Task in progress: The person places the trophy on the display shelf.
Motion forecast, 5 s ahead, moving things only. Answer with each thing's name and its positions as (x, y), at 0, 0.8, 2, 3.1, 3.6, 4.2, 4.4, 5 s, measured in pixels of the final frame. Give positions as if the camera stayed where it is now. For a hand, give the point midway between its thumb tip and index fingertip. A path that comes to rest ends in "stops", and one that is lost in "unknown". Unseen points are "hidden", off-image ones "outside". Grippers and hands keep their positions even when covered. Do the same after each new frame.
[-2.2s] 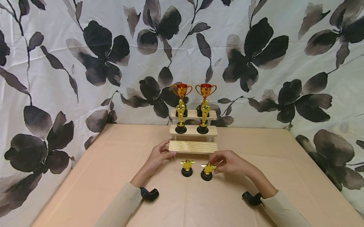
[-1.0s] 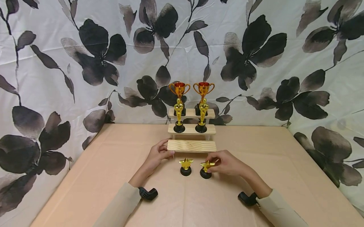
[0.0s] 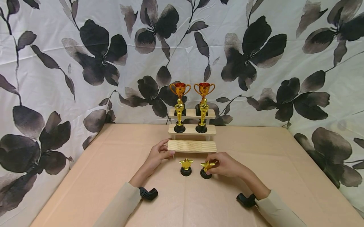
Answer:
gold star trophy with black base: (207, 170) (207, 169) (208, 168) (206, 162) (204, 156) (203, 152) (203, 150) (205, 146)
right hand: (210, 171) (210, 171) (212, 170) (211, 163) (209, 158) (207, 153) (208, 152) (208, 147)

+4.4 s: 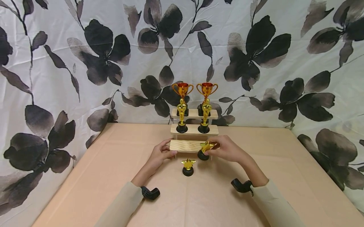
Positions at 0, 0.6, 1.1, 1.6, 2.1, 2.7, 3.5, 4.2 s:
gold star trophy with black base: (205, 150) (207, 146) (207, 143) (208, 142) (207, 142) (209, 140) stops
right hand: (210, 152) (210, 147) (212, 145) (212, 143) (213, 144) (214, 142) stops

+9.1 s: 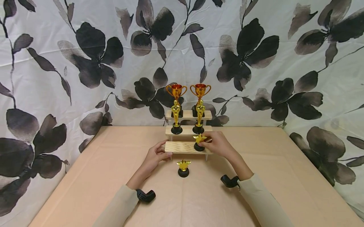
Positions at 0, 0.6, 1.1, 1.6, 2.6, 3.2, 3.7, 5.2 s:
right hand: (203, 143) (205, 142) (204, 141) (204, 142) (208, 138) (213, 134) (208, 138) (188, 164)

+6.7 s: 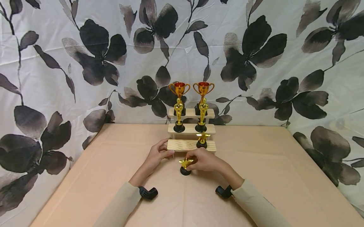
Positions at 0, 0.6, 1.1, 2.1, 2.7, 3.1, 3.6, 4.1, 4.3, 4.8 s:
gold star trophy with black base: (185, 166) (186, 166) (186, 166) (186, 163) (186, 163) (186, 162) (186, 160) (186, 158) stops
right hand: (191, 167) (190, 167) (190, 167) (191, 164) (191, 163) (191, 163) (191, 161) (192, 160) stops

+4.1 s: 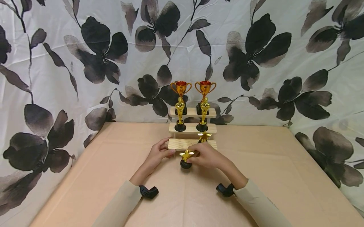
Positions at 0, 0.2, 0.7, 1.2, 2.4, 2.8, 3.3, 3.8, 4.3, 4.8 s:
gold star trophy with black base: (186, 159) (186, 158) (186, 156) (183, 153) (180, 147) (179, 145) (178, 142) stops
right hand: (192, 161) (191, 160) (192, 158) (189, 155) (184, 147) (183, 144) (182, 142) stops

